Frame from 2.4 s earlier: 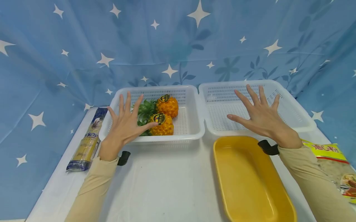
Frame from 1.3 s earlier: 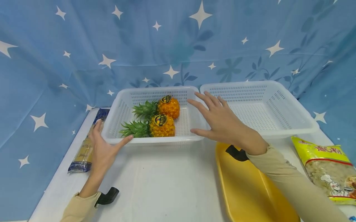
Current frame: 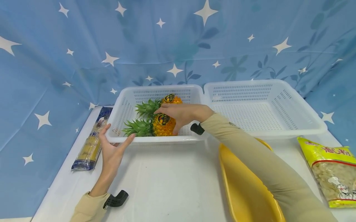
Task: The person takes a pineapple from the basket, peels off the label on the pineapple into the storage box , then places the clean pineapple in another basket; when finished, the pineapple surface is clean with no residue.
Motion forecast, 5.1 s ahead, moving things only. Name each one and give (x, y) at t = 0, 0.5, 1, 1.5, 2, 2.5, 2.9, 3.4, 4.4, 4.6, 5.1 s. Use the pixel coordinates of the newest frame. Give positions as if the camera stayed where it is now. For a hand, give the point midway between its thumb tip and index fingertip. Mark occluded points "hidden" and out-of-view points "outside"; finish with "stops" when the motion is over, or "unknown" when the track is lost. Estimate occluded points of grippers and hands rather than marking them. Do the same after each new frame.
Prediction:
yellow-orange pineapple with green crown: (159, 127) (158, 127) (158, 127) (157, 127) (157, 127) (157, 126) (159, 115) (165, 122) (185, 170) stops
round black and gold label: (164, 120) (164, 121) (164, 123) (164, 123) (164, 123) (163, 121) (168, 111) (177, 119) (194, 165) stops
right hand: (165, 124) (165, 124) (165, 127) (164, 126) (164, 127) (165, 126) (168, 116) (175, 125) (195, 170) stops

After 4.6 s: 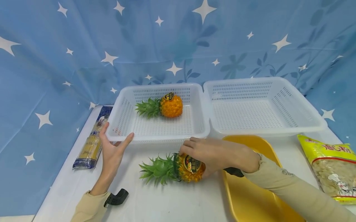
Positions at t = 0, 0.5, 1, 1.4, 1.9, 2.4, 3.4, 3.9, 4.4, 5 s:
round black and gold label: (192, 163) (193, 162) (194, 162) (194, 161) (193, 162) (194, 162) (192, 165) (192, 166) (193, 167) (202, 166)
left hand: (121, 128) (121, 128) (114, 131) (161, 156) (176, 168) stops
right hand: (194, 169) (194, 167) (195, 165) (194, 166) (195, 166) (194, 166) (188, 163) (191, 162) (192, 164) (208, 164)

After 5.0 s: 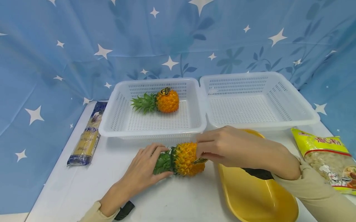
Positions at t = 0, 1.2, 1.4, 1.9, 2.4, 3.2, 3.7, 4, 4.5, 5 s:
round black and gold label: (199, 161) (232, 167) stops
right hand: (205, 159) (232, 164) (231, 164) (228, 162) (229, 169) (222, 164) (194, 160) (190, 162) (189, 163) (190, 164)

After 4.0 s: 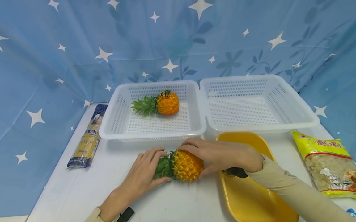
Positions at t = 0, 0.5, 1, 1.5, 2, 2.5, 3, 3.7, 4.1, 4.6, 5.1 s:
yellow-orange pineapple with green crown: (180, 165) (180, 165) (181, 165) (186, 168) (221, 150) (247, 113) (261, 97) (272, 108) (267, 114) stops
left hand: (172, 169) (172, 168) (172, 168) (172, 169) (154, 144) (210, 148) (226, 131) (224, 118) stops
right hand: (190, 164) (188, 165) (189, 167) (195, 168) (233, 150) (258, 113) (275, 101) (280, 110) (275, 116) stops

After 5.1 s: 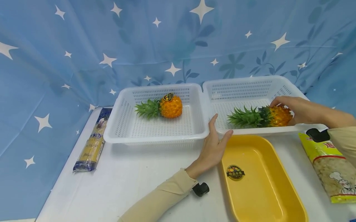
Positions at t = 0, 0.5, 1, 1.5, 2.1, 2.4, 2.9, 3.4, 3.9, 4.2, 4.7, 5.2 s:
left hand: (227, 121) (227, 121) (228, 121) (219, 139) (131, 127) (123, 128) stops
right hand: (280, 118) (278, 117) (267, 115) (246, 126) (213, 118) (197, 104) (180, 98) (177, 102) (179, 105) (178, 105) (175, 108) (175, 109)

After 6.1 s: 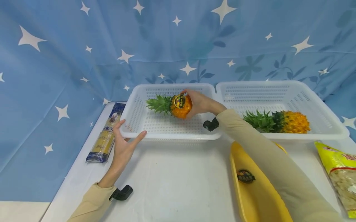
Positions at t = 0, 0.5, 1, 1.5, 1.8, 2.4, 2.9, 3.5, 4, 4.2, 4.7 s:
yellow-orange pineapple with green crown: (176, 105) (174, 106) (183, 147) (196, 180) (197, 173) (197, 169) (196, 167) stops
left hand: (136, 126) (136, 126) (135, 127) (135, 126) (135, 126) (135, 126) (134, 126) (128, 125) (187, 164) stops
right hand: (185, 106) (186, 109) (200, 150) (210, 180) (209, 174) (208, 170) (208, 166) stops

